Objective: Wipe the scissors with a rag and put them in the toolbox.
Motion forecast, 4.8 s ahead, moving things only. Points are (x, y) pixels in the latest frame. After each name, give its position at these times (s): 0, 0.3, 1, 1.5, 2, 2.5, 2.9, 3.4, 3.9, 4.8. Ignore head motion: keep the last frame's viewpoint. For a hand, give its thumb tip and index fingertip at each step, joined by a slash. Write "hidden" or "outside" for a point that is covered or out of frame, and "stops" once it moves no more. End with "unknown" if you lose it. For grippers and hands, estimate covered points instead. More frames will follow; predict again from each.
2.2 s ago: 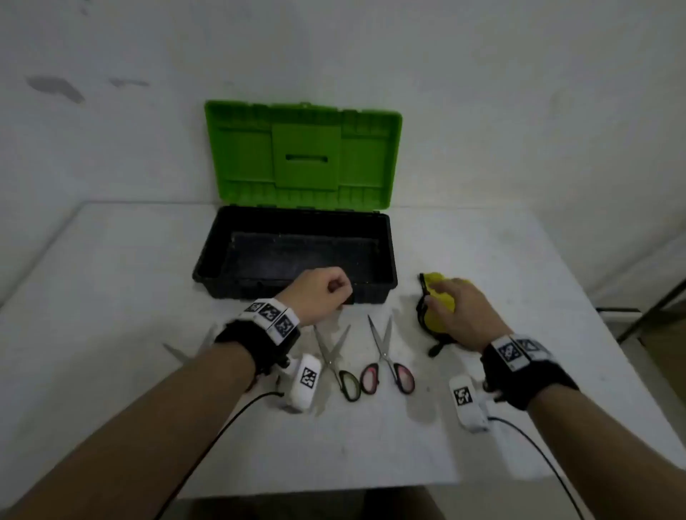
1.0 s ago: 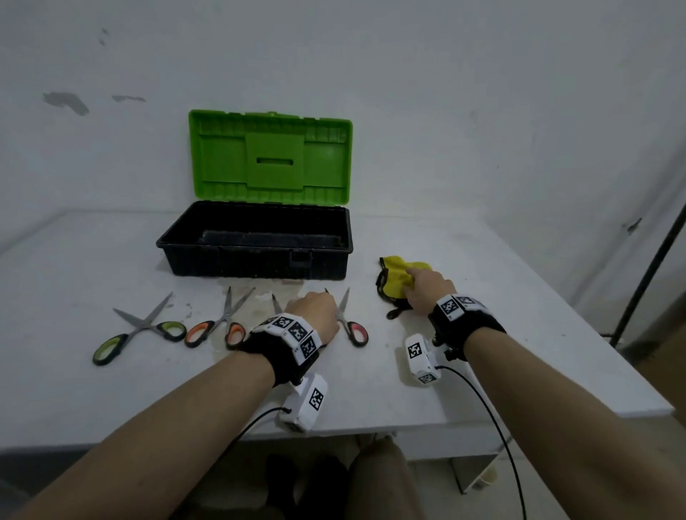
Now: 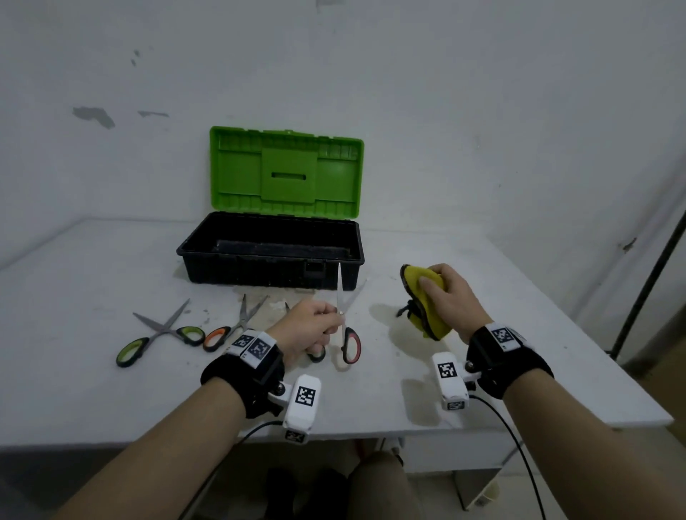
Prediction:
red-handled scissors: (342, 315) (343, 313) (354, 312) (354, 313) (347, 313) (362, 325) (369, 324) (369, 324) (376, 319) (383, 315)
yellow rag with black trim: (423, 301) (421, 324) (424, 319) (422, 312) (431, 314) (398, 342) (398, 342) (400, 351) (403, 357) (409, 354)
left hand: (342, 319)/(339, 322) (343, 318)/(338, 321) (355, 316)/(351, 318) (353, 315)/(350, 320) (345, 310)/(344, 316) (361, 317)/(357, 323) (365, 315)/(363, 322) (365, 314)/(367, 323) (374, 316)/(372, 324) (379, 312)/(377, 319)
right hand: (422, 276)/(421, 279) (418, 286)/(414, 289) (423, 280)/(421, 271) (426, 268)/(435, 270) (437, 256)/(441, 263) (386, 301)/(385, 296) (376, 311)/(379, 299) (389, 304)/(382, 306) (382, 303)/(383, 309) (397, 308)/(390, 301)

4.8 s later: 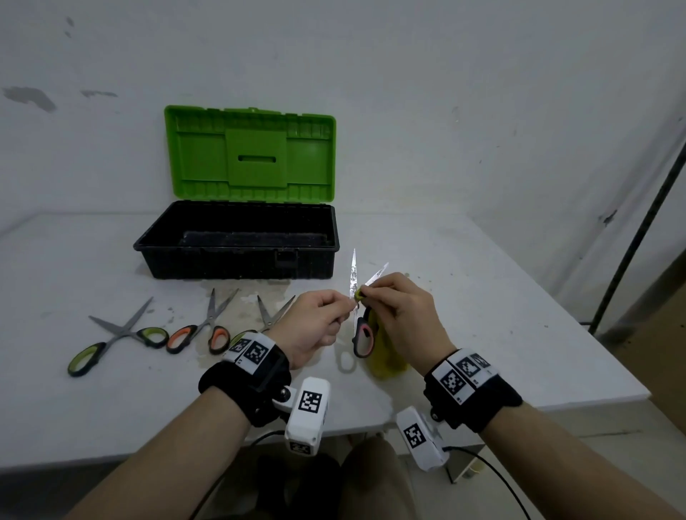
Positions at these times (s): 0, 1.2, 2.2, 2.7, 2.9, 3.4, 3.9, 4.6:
red-handled scissors: (357, 306) (351, 320) (353, 310) (351, 318) (350, 317) (352, 305) (341, 292) (333, 287)
left hand: (352, 302)/(350, 310) (349, 316)/(346, 324) (351, 308)/(348, 317) (350, 317)/(347, 325) (338, 322)/(347, 324) (345, 301)/(343, 293) (338, 282)/(339, 285) (328, 277)/(333, 287)
right hand: (370, 298)/(363, 290) (386, 285)/(383, 280) (376, 292)/(370, 290) (373, 294)/(365, 297) (377, 291)/(369, 294) (380, 288)/(373, 288) (378, 293)/(368, 281) (370, 290)/(362, 281)

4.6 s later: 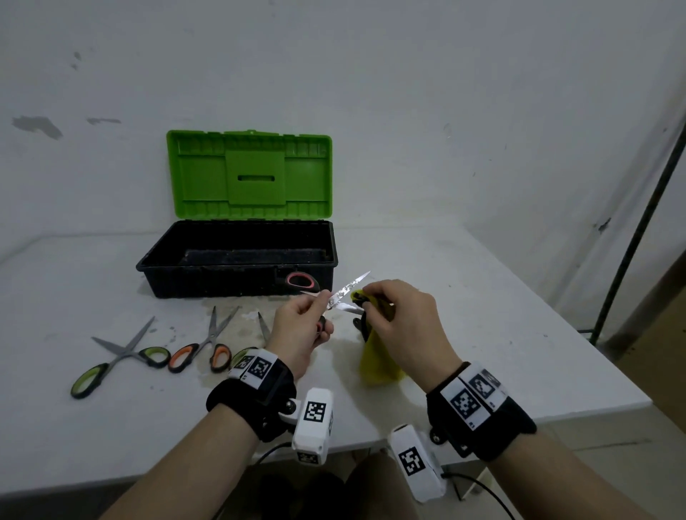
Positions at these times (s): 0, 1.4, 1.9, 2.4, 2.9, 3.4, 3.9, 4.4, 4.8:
red-handled scissors: (332, 302) (346, 305) (347, 306) (348, 308) (351, 308) (340, 306) stops
yellow rag with black trim: (378, 350) (371, 353) (371, 355) (373, 357) (374, 356) (374, 363) (367, 363) (362, 379) (369, 373)
left hand: (327, 292)/(332, 303) (342, 297)/(349, 305) (343, 297)/(351, 307) (346, 298)/(352, 309) (348, 298)/(354, 310) (322, 289)/(342, 303) (334, 298)/(349, 308) (335, 300)/(352, 307) (341, 301)/(357, 303)
right hand: (368, 305)/(360, 296) (367, 296)/(359, 297) (366, 301)/(357, 300) (370, 305)/(359, 308) (370, 300)/(362, 302) (367, 301)/(357, 304) (362, 310)/(349, 306) (351, 331)/(339, 330) (358, 312)/(343, 310)

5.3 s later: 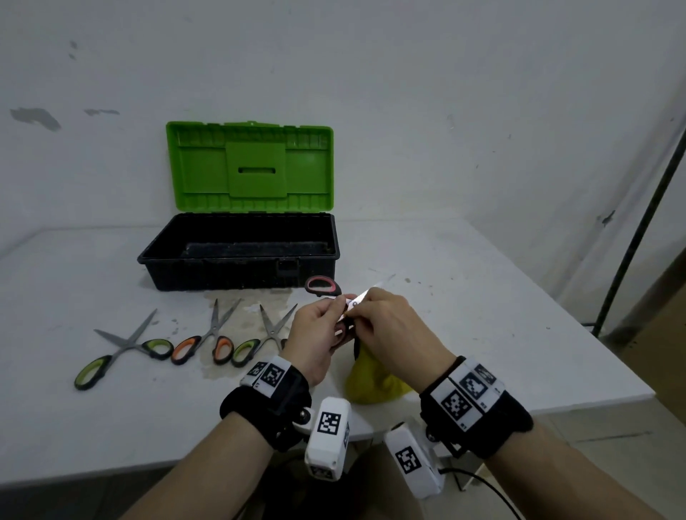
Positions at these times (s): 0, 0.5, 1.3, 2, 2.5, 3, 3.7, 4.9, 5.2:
red-handled scissors: (349, 306) (353, 308) (352, 304) (355, 304) (351, 303) (351, 309) (354, 298) (364, 307) (363, 306)
yellow rag with black trim: (372, 371) (379, 365) (388, 361) (384, 366) (395, 353) (395, 353) (402, 340) (394, 345) (394, 346)
left hand: (343, 299)/(358, 299) (355, 318)/(359, 318) (348, 307)/(350, 299) (349, 301)/(360, 300) (345, 303)/(346, 298) (347, 311)/(343, 307) (349, 298)/(352, 297) (362, 305)/(363, 307) (360, 303)/(362, 305)
right hand: (357, 316)/(343, 319) (365, 306)/(353, 311) (386, 299)/(373, 305) (376, 307)/(360, 307) (389, 296)/(389, 298) (377, 306)/(380, 294) (417, 271)/(417, 266) (388, 294)/(381, 290) (382, 296)/(376, 293)

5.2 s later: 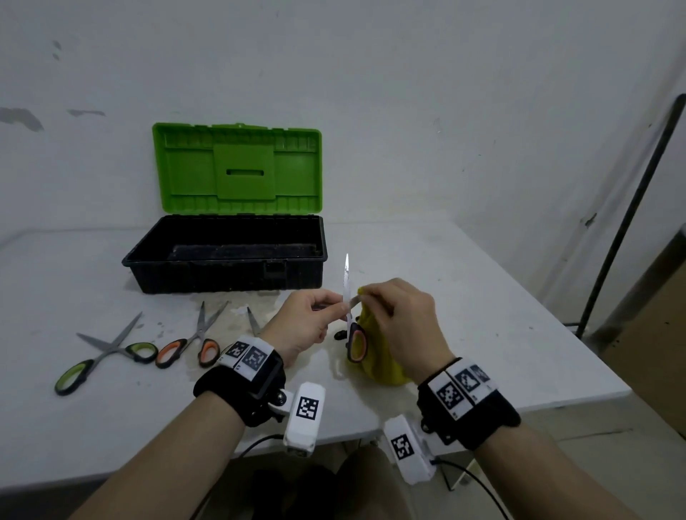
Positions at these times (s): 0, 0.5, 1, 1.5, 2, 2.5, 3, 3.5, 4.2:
red-handled scissors: (348, 308) (342, 309) (334, 317) (330, 320) (325, 318) (307, 315) (307, 316) (306, 326) (314, 329)
yellow rag with black trim: (378, 346) (369, 351) (356, 357) (354, 357) (351, 357) (336, 351) (352, 345) (352, 356) (345, 360)
left hand: (345, 304)/(348, 307) (342, 305)/(345, 308) (334, 313)/(337, 314) (327, 312)/(328, 314) (323, 309)/(324, 311) (303, 309)/(305, 311) (303, 311)/(305, 314) (309, 325)/(305, 325) (315, 328)/(312, 327)
right hand: (367, 298)/(361, 294) (363, 302)/(356, 300) (345, 305)/(339, 311) (341, 309)/(336, 310) (335, 305)/(330, 306) (320, 302)/(315, 302) (347, 290)/(343, 290) (329, 315)/(322, 312) (329, 317)/(321, 322)

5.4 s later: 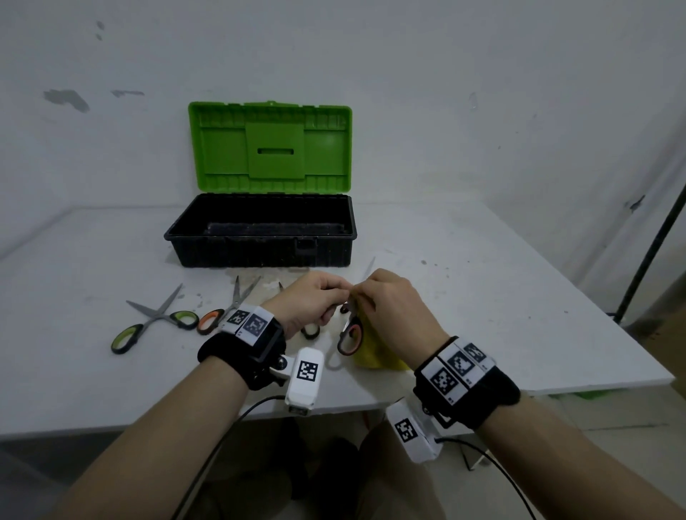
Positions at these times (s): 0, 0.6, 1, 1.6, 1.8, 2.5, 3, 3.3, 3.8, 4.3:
red-handled scissors: (352, 303) (352, 294) (353, 294) (355, 289) (352, 287) (352, 293) (358, 296) (364, 289) (366, 289) (359, 277)
yellow rag with black trim: (375, 343) (373, 342) (378, 335) (376, 335) (374, 343) (377, 349) (375, 351) (378, 348) (385, 346) (424, 298)
left hand: (346, 293)/(357, 298) (349, 283)/(357, 286) (348, 283)/(355, 286) (350, 279)/(357, 282) (347, 278)/(354, 277) (345, 282)/(353, 283) (350, 286)/(365, 291) (351, 279)/(370, 285) (353, 279)/(370, 282) (346, 269)/(364, 272)
right hand: (360, 298)/(352, 302) (357, 297)/(349, 296) (374, 284)/(370, 286) (365, 284)/(358, 278) (358, 303)/(348, 301) (356, 309)/(352, 315) (356, 307)/(351, 308) (360, 303)/(355, 303) (372, 311)/(364, 314) (443, 250)/(439, 248)

